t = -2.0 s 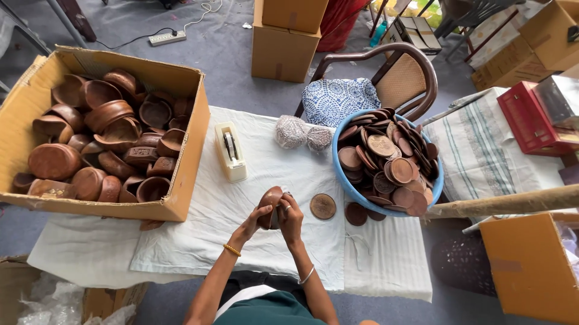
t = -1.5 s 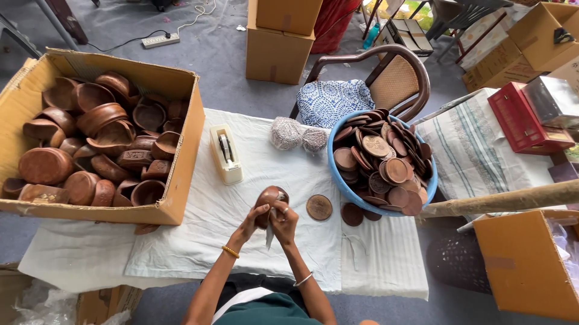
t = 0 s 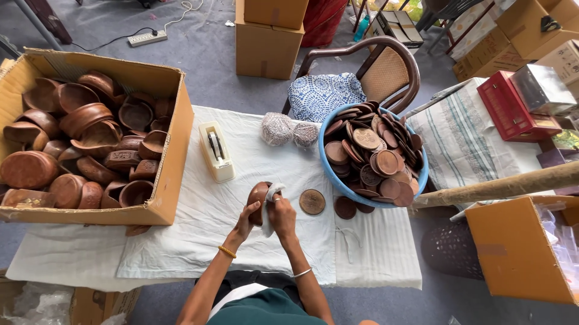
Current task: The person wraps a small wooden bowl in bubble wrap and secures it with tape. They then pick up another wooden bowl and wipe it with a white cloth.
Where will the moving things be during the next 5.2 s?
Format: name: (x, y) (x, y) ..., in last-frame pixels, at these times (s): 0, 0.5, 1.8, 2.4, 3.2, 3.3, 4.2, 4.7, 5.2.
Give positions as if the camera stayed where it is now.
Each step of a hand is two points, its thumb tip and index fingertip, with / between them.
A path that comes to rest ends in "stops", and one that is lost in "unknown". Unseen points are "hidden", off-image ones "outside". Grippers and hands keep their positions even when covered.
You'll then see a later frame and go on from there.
brown wooden bowl with notched rim: (260, 200) (266, 206) (262, 202) (265, 206) (259, 199) (270, 201) (256, 198) (254, 185) (253, 187)
small white wiping cloth: (270, 206) (279, 203) (263, 236) (275, 208) (257, 225) (277, 201) (257, 221) (252, 209) (254, 206)
left hand: (259, 203)/(267, 198) (265, 208)/(272, 197) (257, 201)/(267, 196) (263, 202)/(273, 201) (260, 200)/(263, 190) (267, 200)/(273, 195) (250, 197)/(258, 192) (239, 182)/(251, 171) (244, 186)/(255, 179)
right hand: (270, 203)/(272, 198) (276, 202)/(280, 196) (262, 217)/(261, 208) (274, 202)/(278, 195) (262, 211)/(261, 203) (272, 199)/(272, 192) (259, 212)/(254, 203) (256, 201)/(250, 192) (255, 203)/(252, 195)

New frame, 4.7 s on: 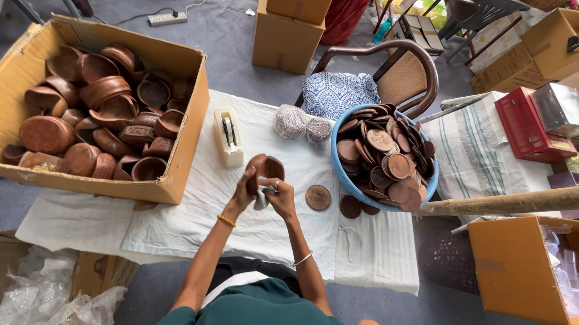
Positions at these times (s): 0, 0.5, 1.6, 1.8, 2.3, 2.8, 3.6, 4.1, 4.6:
brown wooden bowl with notched rim: (266, 173) (264, 175) (269, 177) (272, 185) (270, 175) (269, 179) stops
small white wiping cloth: (261, 196) (263, 194) (270, 197) (283, 183) (270, 197) (277, 177) (280, 185) (281, 190) (271, 188)
left hand: (252, 168)/(265, 159) (256, 173)/(266, 168) (267, 179)/(272, 171) (270, 181)/(278, 176) (268, 179)/(270, 167) (267, 178)/(273, 172) (273, 181)/(274, 170) (272, 180)/(279, 173) (266, 174)/(276, 171)
right hand: (266, 188)/(262, 180) (265, 191)/(263, 182) (270, 189)/(269, 180) (276, 181)/(281, 174) (271, 190)/(271, 184) (274, 184)/(275, 178) (274, 186)/(277, 181) (281, 180)/(283, 175) (273, 180)/(270, 174)

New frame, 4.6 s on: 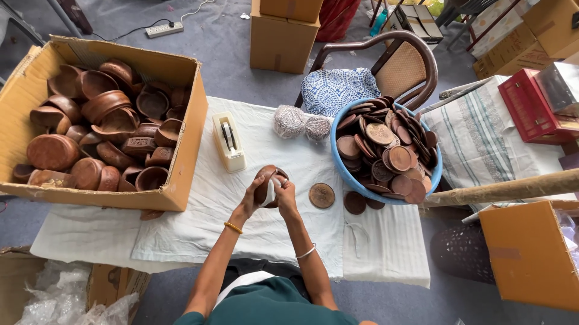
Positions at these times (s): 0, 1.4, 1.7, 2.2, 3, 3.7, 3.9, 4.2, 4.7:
small white wiping cloth: (270, 192) (276, 185) (271, 197) (277, 192) (274, 184) (271, 176) (279, 176) (272, 177) (277, 186)
left hand: (262, 179)/(272, 175) (262, 181)/(270, 180) (262, 183)/(271, 180) (262, 184)/(269, 181) (250, 184)/(261, 182) (249, 182)/(253, 192) (248, 181)/(252, 190) stops
right hand: (271, 184)/(268, 178) (274, 183)/(272, 177) (271, 190)/(269, 182) (276, 185)/(270, 181) (294, 177)/(286, 185) (274, 176)/(272, 169) (285, 176)/(277, 173) (280, 173)/(274, 170) (287, 177)/(283, 170)

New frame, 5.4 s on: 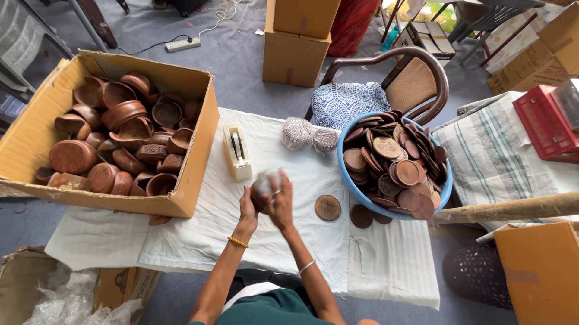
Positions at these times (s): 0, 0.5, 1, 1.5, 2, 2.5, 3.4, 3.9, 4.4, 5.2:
brown wooden bowl with notched rim: (260, 199) (270, 197) (276, 195) (297, 187) (296, 184) (289, 184) (300, 176) stops
small white wiping cloth: (267, 183) (284, 171) (283, 189) (295, 205) (289, 209) (299, 210) (324, 203) (282, 191) (282, 182) (268, 188)
round wooden coaster with tan face: (327, 208) (327, 208) (327, 208) (327, 208) (327, 208) (327, 208) (316, 202) (298, 201) (276, 199) (275, 202)
left hand: (245, 185)/(258, 181) (256, 182)/(269, 188) (263, 182)/(269, 192) (278, 193)/(283, 192) (284, 204)/(287, 198) (284, 201)/(278, 197) (278, 219)/(265, 199) (273, 189)/(281, 178) (270, 184)/(288, 178) (265, 187)/(287, 182)
right hand: (262, 194)/(266, 176) (276, 183)/(282, 169) (294, 182)/(287, 177) (303, 191)/(288, 182) (294, 194)/(284, 191) (310, 199)/(299, 198) (309, 209)/(329, 203) (273, 206)/(286, 187) (280, 193)/(282, 178) (262, 202)/(271, 181)

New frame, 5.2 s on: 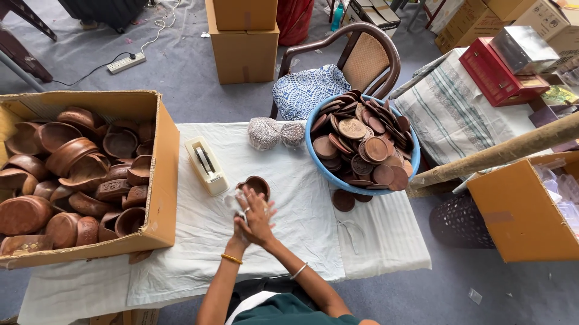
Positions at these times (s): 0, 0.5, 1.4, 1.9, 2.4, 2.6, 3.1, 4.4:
small white wiping cloth: (236, 202) (245, 196) (235, 204) (264, 194) (243, 191) (227, 201) (211, 197) (248, 183)
left hand: (233, 201)/(255, 190) (235, 200)/(250, 188) (215, 202)/(240, 190) (238, 197)/(242, 192) (231, 197)/(251, 187) (217, 194)/(238, 182) (222, 201)/(238, 184) (231, 194)/(245, 187)
right hand: (233, 218)/(238, 194) (239, 214)/(244, 193) (235, 217)/(236, 197) (263, 198)/(258, 190) (242, 206)/(239, 187) (233, 210)/(235, 190) (213, 215)/(215, 189) (246, 188)/(250, 176)

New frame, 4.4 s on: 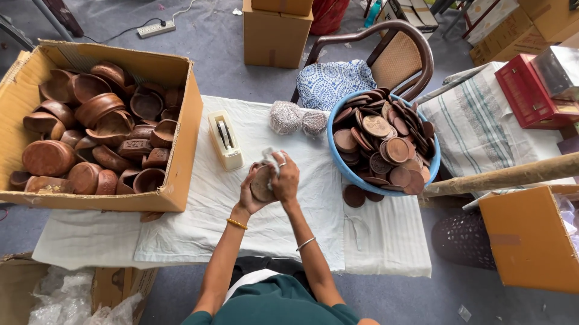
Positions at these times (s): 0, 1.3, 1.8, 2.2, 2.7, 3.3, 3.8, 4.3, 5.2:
small white wiping cloth: (271, 161) (324, 192) (321, 193) (321, 194) (316, 188) (376, 118) (363, 120) (255, 183) (253, 186)
round wooden coaster with tan face: (262, 184) (275, 166) (267, 170) (264, 172) (271, 167) (271, 167) (271, 167) (271, 167) hidden
round wooden coaster with pale face: (375, 125) (375, 125) (375, 125) (375, 125) (375, 125) (386, 116) hidden hidden hidden
left hand: (253, 169)/(267, 164) (282, 186)/(274, 149) (275, 185)/(266, 163) (266, 186)/(270, 179) (268, 195)/(263, 174) (265, 201)/(256, 184) (263, 193)/(257, 182) (252, 172)/(282, 164) (249, 171)/(272, 162)
right hand: (268, 165)/(274, 154) (325, 189)/(327, 188) (322, 191)/(325, 190) (321, 191)/(325, 190) (317, 194)/(323, 186) (370, 123)/(385, 111) (357, 131)/(368, 126) (254, 194)/(255, 175) (254, 183)/(262, 165)

